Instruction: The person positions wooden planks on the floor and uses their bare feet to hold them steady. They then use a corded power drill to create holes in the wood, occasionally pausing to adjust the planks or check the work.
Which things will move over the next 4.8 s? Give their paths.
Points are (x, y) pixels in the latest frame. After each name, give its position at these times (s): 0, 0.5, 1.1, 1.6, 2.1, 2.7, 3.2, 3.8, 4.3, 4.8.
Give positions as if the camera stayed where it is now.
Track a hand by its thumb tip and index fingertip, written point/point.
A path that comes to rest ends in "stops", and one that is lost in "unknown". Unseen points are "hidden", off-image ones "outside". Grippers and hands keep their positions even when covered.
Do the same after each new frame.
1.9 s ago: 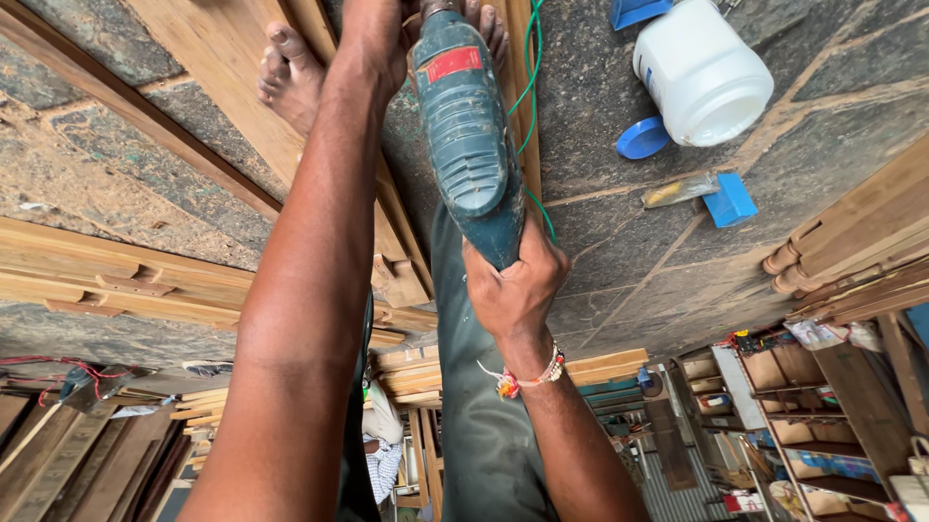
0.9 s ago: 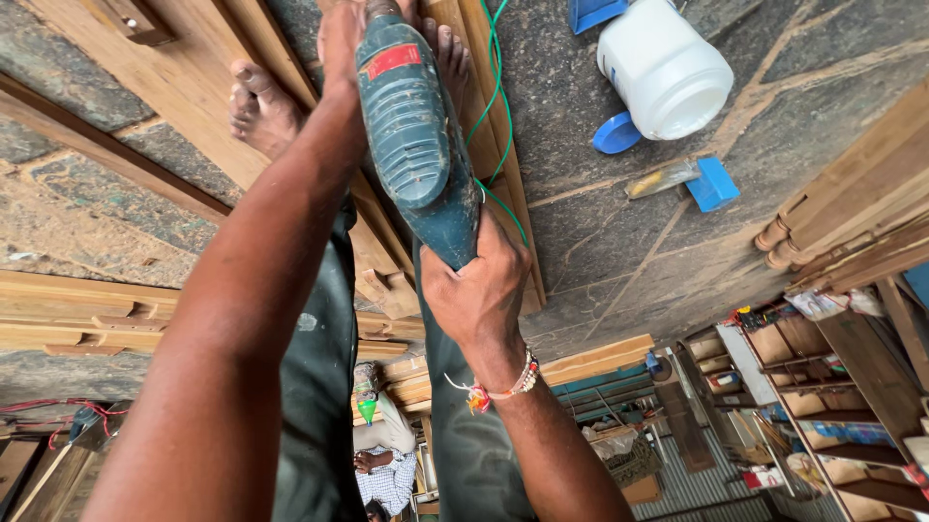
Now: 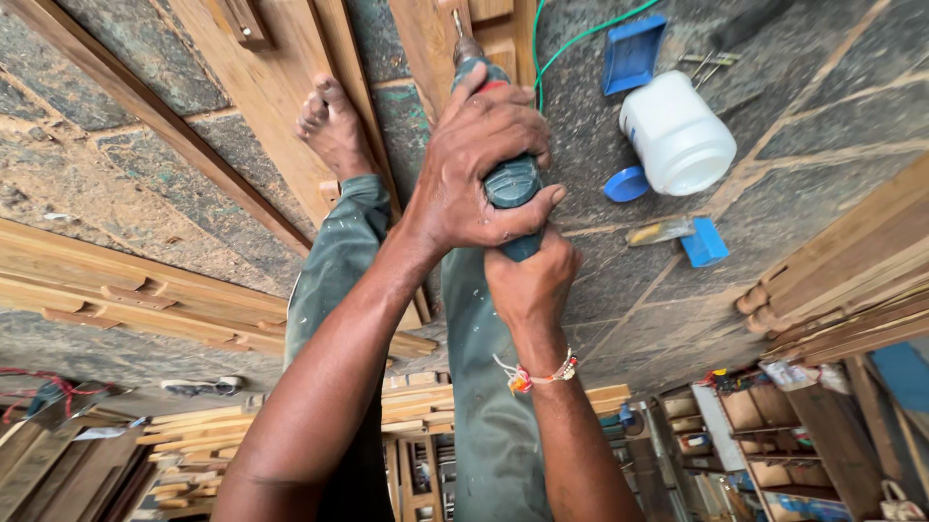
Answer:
blue corded power drill: (502, 157) (499, 152) (493, 142) (491, 140) (499, 136) (486, 139) (492, 136) (488, 157) (487, 219) (479, 213)
left hand: (557, 202)/(536, 164) (543, 190)/(525, 165) (530, 176)/(516, 146) (527, 170)/(514, 139) (533, 168)/(519, 139) (524, 162)/(511, 130) (528, 157)/(514, 122) (516, 205)/(504, 127) (441, 105)/(458, 70) (409, 33)/(423, 27)
right hand: (490, 233)/(510, 231) (499, 233)/(511, 223) (500, 227)/(515, 218) (506, 220)/(520, 211) (511, 216)/(527, 202) (506, 216)/(523, 202) (506, 206)/(520, 194) (478, 226)/(496, 214) (465, 276)/(485, 275) (460, 264)/(480, 259)

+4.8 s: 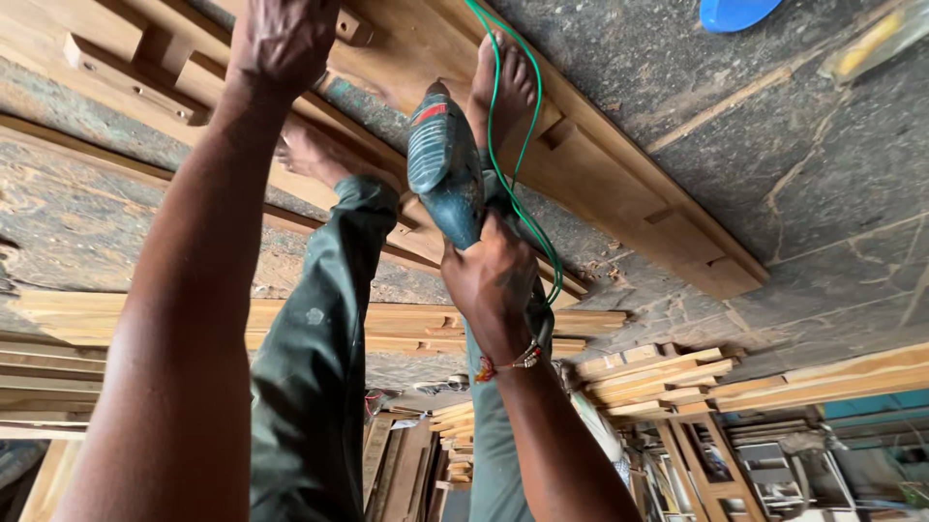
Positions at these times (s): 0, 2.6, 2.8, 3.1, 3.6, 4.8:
blue corded power drill: (443, 164) (435, 166) (442, 163) (426, 201) (426, 210) (387, 178)
right hand: (447, 231)/(473, 216) (447, 239)/(463, 227) (445, 239)/(468, 226) (445, 282)/(478, 250) (445, 287)/(472, 269) (418, 262)/(429, 243)

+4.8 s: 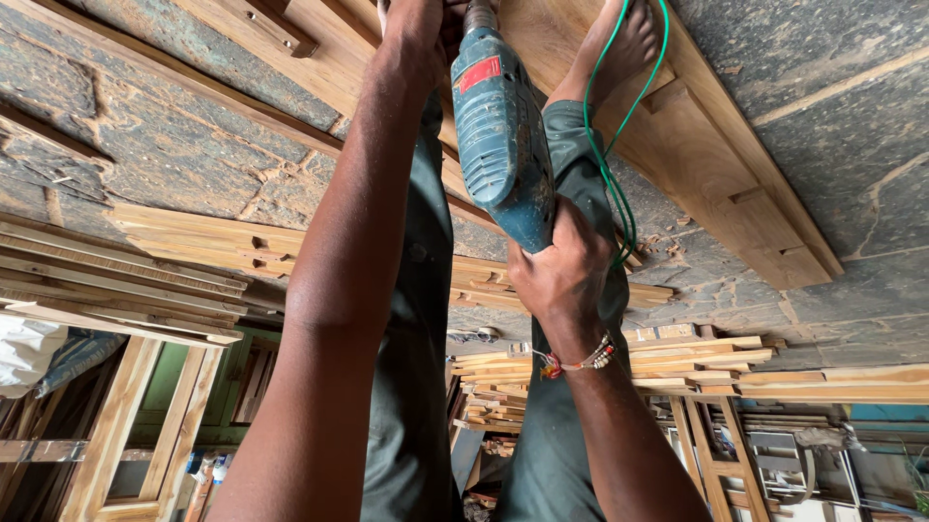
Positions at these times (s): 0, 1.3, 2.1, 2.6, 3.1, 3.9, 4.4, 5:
blue corded power drill: (499, 133) (489, 114) (497, 104) (495, 93) (494, 89) (487, 88) (497, 109) (527, 106)
left hand: outside/(473, 3) (540, 165)/(525, 110) (530, 121)/(523, 98) (522, 107)/(516, 85) (519, 97)/(512, 74) (506, 90)/(501, 66) (495, 99)/(493, 57) unknown
right hand: (517, 222)/(533, 205) (489, 208)/(512, 192) (503, 191)/(526, 178) (506, 184)/(531, 167) (511, 179)/(539, 157) (484, 172)/(527, 156) (493, 203)/(519, 173) (527, 195)/(547, 181)

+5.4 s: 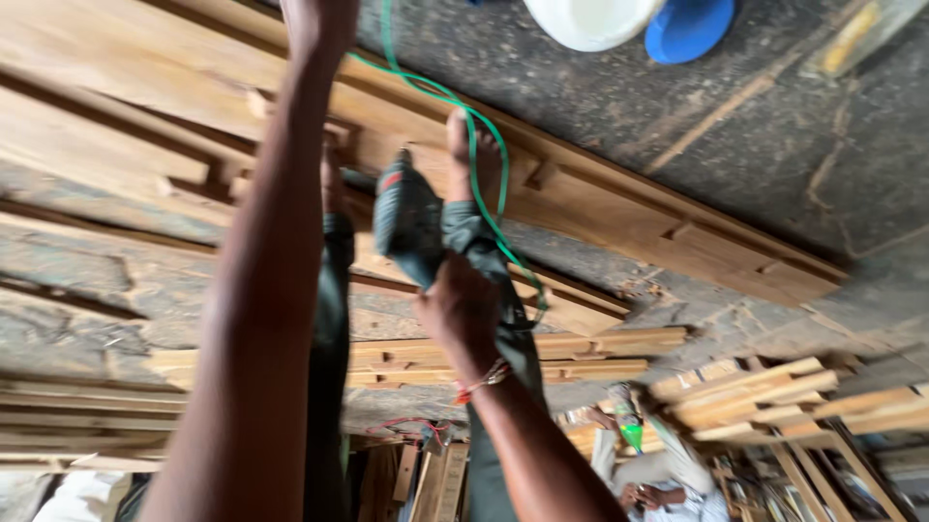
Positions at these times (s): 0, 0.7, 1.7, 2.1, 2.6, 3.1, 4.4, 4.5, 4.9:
blue corded power drill: (408, 220) (322, 284) (285, 253) (283, 243) (250, 238) (246, 229) (266, 207) (268, 211) (280, 223)
left hand: outside/(346, 7) (310, 144)/(325, 136) (326, 123)/(333, 131) (286, 165)/(295, 144) (348, 235)/(322, 210) (346, 224)/(322, 199) (348, 201)/(329, 180) (347, 200)/(328, 179) (333, 208)/(318, 185)
right hand: (429, 288)/(444, 270) (419, 331)/(429, 312) (382, 295)/(392, 285) (378, 289)/(391, 279) (381, 286)/(398, 269) (375, 272)/(392, 264) (382, 254)/(402, 233) (378, 255)/(402, 234) (371, 265)/(389, 243)

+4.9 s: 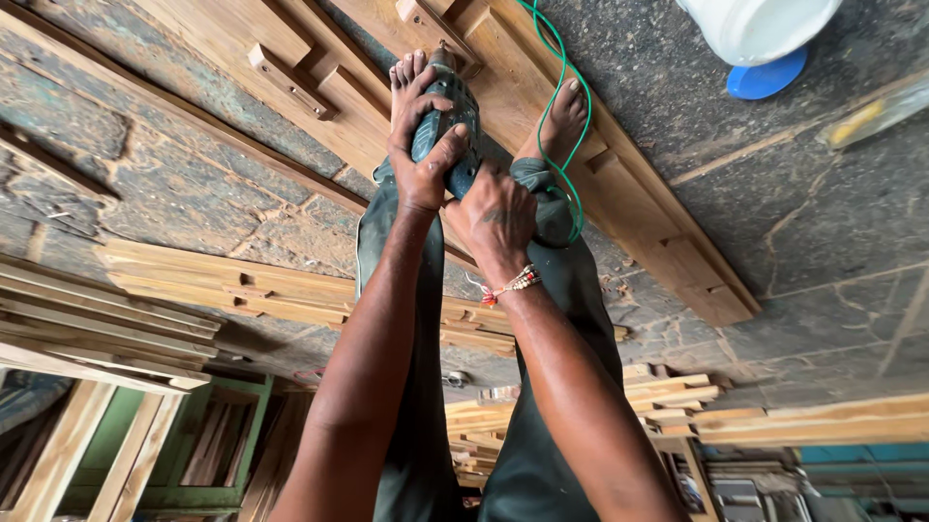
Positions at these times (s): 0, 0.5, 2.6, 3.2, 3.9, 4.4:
blue corded power drill: (446, 128) (457, 182) (691, 120) stops
wide notched wooden plank: (511, 94) (511, 94) (511, 94) (532, 112) (466, 9) outside
left hand: (463, 131)/(451, 104) (443, 150)/(452, 140) (496, 499)/(524, 478) (467, 268)/(463, 273) (402, 242)/(420, 254) (394, 194)/(418, 205)
right hand: (461, 196)/(484, 180) (486, 258)/(501, 225) (596, 150)/(618, 137) (626, 102)/(618, 130) (537, 9)/(562, 39) outside

